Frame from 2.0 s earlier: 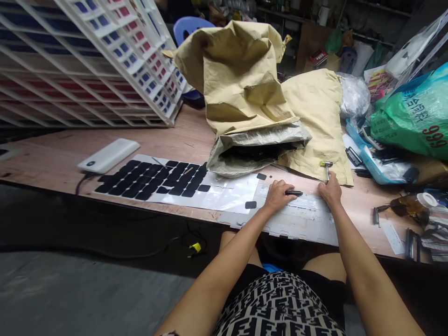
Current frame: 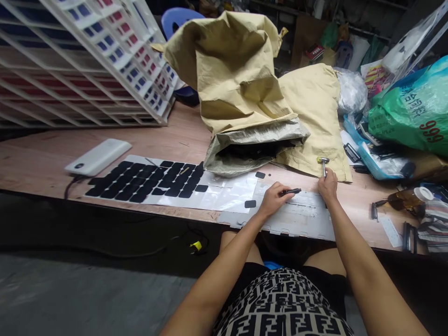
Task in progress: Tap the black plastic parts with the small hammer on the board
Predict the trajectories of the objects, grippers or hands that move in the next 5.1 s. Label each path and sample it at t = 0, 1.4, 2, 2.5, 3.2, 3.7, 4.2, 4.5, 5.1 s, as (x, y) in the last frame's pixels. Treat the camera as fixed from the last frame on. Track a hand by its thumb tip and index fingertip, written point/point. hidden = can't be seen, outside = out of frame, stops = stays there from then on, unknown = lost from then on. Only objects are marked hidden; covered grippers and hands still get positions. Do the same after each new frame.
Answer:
small hammer with yellow tip: (325, 175) (324, 174) (324, 174) (315, 190) (308, 203) (328, 178) stops
black plastic part: hidden (256, 158) (294, 193) (294, 192) (293, 193) (294, 192) (294, 192) (295, 253) hidden
left hand: (294, 197)/(294, 194) (266, 165)/(263, 167) (295, 196)/(293, 192) (294, 195)/(294, 191) (294, 195)/(295, 191) (294, 195)/(295, 191) (295, 195)/(295, 192) (295, 255)/(296, 251) (300, 258)/(301, 254)
right hand: (324, 178)/(324, 169) (321, 179)/(324, 169) (322, 178)/(324, 169) (316, 199)/(316, 185) (308, 211)/(307, 199) (326, 181)/(326, 172) stops

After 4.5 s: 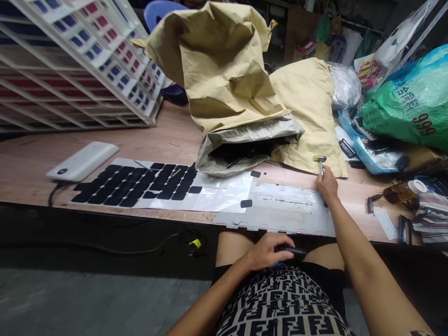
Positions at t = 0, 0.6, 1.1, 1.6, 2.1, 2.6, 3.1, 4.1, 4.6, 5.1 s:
small hammer with yellow tip: (323, 173) (322, 173) (322, 173) (322, 173) (323, 178) (304, 201) (299, 203) (321, 169) stops
black plastic part: hidden hidden hidden (291, 192) (291, 191) (289, 190) (289, 189) (290, 190) (294, 248) hidden
left hand: (293, 252)/(294, 248) (298, 255)/(299, 250) (238, 162)/(234, 160) (294, 194)/(292, 191) (292, 194)/(291, 190) (292, 194)/(292, 189) (292, 194)/(291, 190) (292, 194)/(291, 190) (297, 251)/(298, 246) (292, 249)/(289, 249)
right hand: (322, 175)/(322, 166) (322, 175)/(322, 166) (322, 176)/(323, 167) (322, 176)/(323, 166) (320, 179)/(319, 177) (304, 211)/(302, 200) (301, 211)/(298, 200) (320, 173)/(320, 164) stops

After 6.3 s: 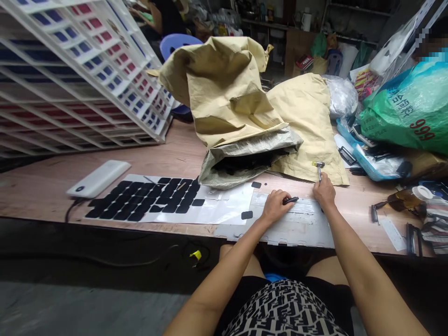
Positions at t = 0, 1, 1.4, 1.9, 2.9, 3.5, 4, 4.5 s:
small hammer with yellow tip: (321, 179) (303, 214) (306, 213) (324, 179) stops
black plastic part: (290, 200) (289, 200) (289, 200) (291, 201) (290, 203) (288, 205) (288, 208) (289, 211)
left hand: (292, 203)/(291, 201) (291, 203)/(291, 201) (291, 203)/(291, 200) (291, 203)/(290, 201) (290, 205)/(289, 203) (290, 206)/(289, 204) (290, 209)/(289, 206) (290, 212)/(289, 211)
right hand: (319, 183)/(320, 174) (303, 225)/(300, 209) (307, 224)/(305, 210) (323, 184)/(325, 174) (320, 183)/(323, 174) (319, 185)/(322, 174) stops

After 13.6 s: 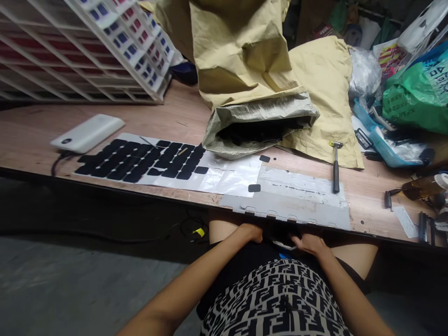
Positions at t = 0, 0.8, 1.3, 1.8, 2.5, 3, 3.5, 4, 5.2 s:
small hammer with yellow tip: (336, 168) (336, 168) (336, 168) (336, 168) (337, 168) (344, 171) (321, 193) (318, 189) (338, 190)
left hand: (261, 239)/(266, 234) (266, 245)/(272, 236) (270, 136)/(271, 139) (285, 132)/(279, 134) (304, 185)/(305, 179) (303, 182)/(304, 178) stops
right hand: (291, 237)/(295, 230) (307, 245)/(310, 240) (343, 158)/(344, 159) (341, 160)/(338, 166) (337, 160)/(336, 166) (342, 164)/(342, 168) (321, 205)/(322, 189) (318, 202)/(318, 182) (334, 184)/(337, 175)

